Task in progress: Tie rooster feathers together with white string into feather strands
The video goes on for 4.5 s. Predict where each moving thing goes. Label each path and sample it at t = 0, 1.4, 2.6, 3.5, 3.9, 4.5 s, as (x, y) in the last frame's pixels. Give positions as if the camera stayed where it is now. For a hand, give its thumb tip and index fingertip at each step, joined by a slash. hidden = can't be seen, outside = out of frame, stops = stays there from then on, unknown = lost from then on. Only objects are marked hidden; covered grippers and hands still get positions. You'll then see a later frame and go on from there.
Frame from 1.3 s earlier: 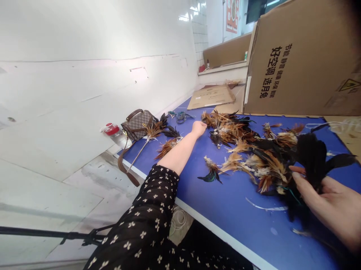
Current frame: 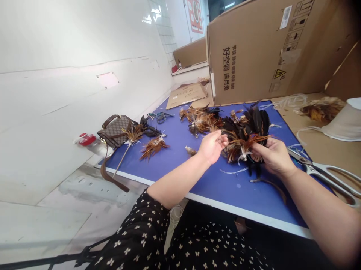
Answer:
bunch of long black rooster feathers: (258, 130) (248, 137) (245, 137) (256, 130) (249, 136) (240, 138)
small tied tuft of brown and dark feathers: (242, 145) (232, 137) (231, 142) (231, 142) (232, 138) (227, 140)
short scrap of white string: (244, 155) (237, 146) (236, 149) (236, 147) (237, 147) (234, 147)
left hand: (224, 131)/(221, 134) (237, 141)/(233, 146) (234, 137)/(225, 143) (234, 139)/(230, 147) (236, 143)/(233, 146) (238, 139)/(230, 146)
right hand: (248, 142)/(253, 146) (240, 149)/(242, 149) (234, 151)/(239, 152) (245, 140)/(245, 140) (239, 148)/(243, 148) (234, 149)/(243, 154)

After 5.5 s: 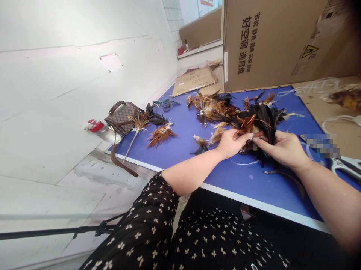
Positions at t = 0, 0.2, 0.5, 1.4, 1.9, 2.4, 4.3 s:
small tied tuft of brown and dark feathers: (246, 127) (246, 129) (248, 130) (241, 123) (222, 113) hidden hidden
short scrap of white string: (251, 137) (252, 139) (254, 142) (262, 137) (258, 139) (244, 160) (244, 162)
right hand: (254, 140)/(254, 137) (255, 141)/(257, 141) (255, 143)/(260, 145) (252, 136)/(262, 144) (258, 140)/(266, 145) (254, 141)/(265, 147) unknown

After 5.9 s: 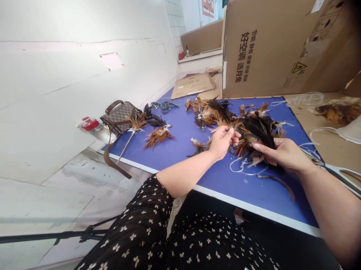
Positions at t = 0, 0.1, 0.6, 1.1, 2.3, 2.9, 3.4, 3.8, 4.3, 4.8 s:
bunch of long black rooster feathers: (263, 135) (266, 133) (268, 129) (266, 134) (264, 131) (280, 155) (247, 155) (235, 164) (233, 165) (232, 166)
left hand: (237, 127)/(232, 132) (245, 132)/(239, 137) (251, 141)/(247, 145) (234, 128)/(235, 132) (253, 150)/(251, 160) (254, 135)/(257, 144) (240, 128)/(240, 133) (258, 144)/(253, 153) (256, 143)/(252, 152) (259, 150)/(251, 154)
right hand: (252, 145)/(261, 150) (253, 143)/(256, 145) (253, 141)/(262, 149) (253, 144)/(266, 153) (249, 149)/(257, 157) (255, 141)/(253, 136) (248, 153)/(236, 141) (261, 144)/(251, 133) (256, 146)/(247, 134) (256, 147)/(246, 136)

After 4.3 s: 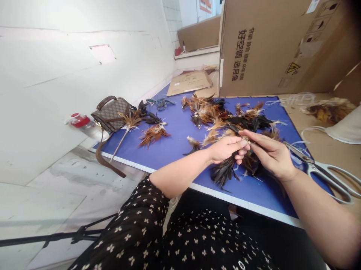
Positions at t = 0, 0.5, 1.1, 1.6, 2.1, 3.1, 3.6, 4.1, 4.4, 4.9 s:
bunch of long black rooster feathers: (228, 164) (228, 164) (233, 127) (242, 116) (235, 120) (222, 127) (220, 139) (229, 157) (228, 159) (228, 160)
left hand: (252, 141)/(247, 150) (254, 148)/(247, 152) (234, 122)/(236, 132) (246, 135)/(243, 131) unknown
right hand: (251, 144)/(243, 132) (251, 146)/(242, 135) (255, 138)/(246, 139) (241, 145)/(236, 147) (250, 138)/(245, 141) (247, 142)/(244, 149) (250, 147)/(246, 147) (252, 142)/(250, 135) (249, 142)/(246, 138) (249, 142)/(245, 137)

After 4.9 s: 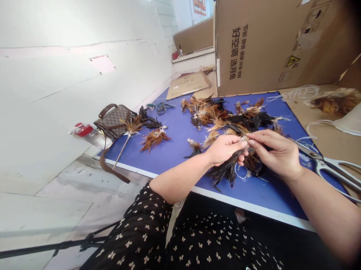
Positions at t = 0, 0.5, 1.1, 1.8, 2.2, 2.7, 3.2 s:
left hand: (254, 140)/(246, 150) (251, 136)/(244, 148) (255, 139)/(245, 151) (254, 145)/(245, 153) (256, 148)/(251, 156) (252, 139)/(247, 148) (254, 145)/(247, 154)
right hand: (250, 141)/(245, 136) (250, 141)/(245, 134) (249, 143)/(242, 135) (248, 147)/(242, 136) (249, 143)/(247, 146) (248, 143)/(242, 134) (248, 144)/(246, 143)

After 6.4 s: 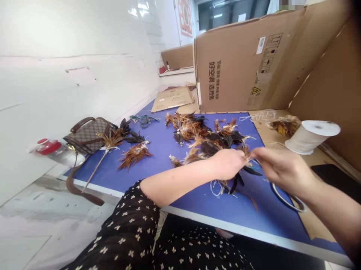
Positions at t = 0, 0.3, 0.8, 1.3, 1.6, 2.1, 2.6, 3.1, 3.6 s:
bunch of long black rooster feathers: (223, 157) (232, 150) (222, 148) (221, 153) (226, 154) (224, 159) (222, 165) (228, 168) (226, 164)
long white tying string: (250, 157) (256, 154) (235, 145) (236, 153) (237, 154) (251, 156) (237, 149) (239, 156) (234, 157)
left hand: (239, 164)/(242, 167) (253, 151)/(252, 155) (235, 142)/(237, 144) (239, 151)/(244, 154) (239, 155)/(244, 159) (250, 162)/(251, 168) (236, 141)/(237, 150) (246, 160)/(247, 162) (240, 163)/(243, 163)
right hand: (257, 154)/(256, 157) (256, 155)/(257, 161) (242, 151)/(240, 156) (251, 145)/(257, 160) (249, 145)/(255, 163) (248, 146)/(247, 155) (247, 152)/(245, 158) (256, 146)/(260, 162) (245, 150)/(247, 164)

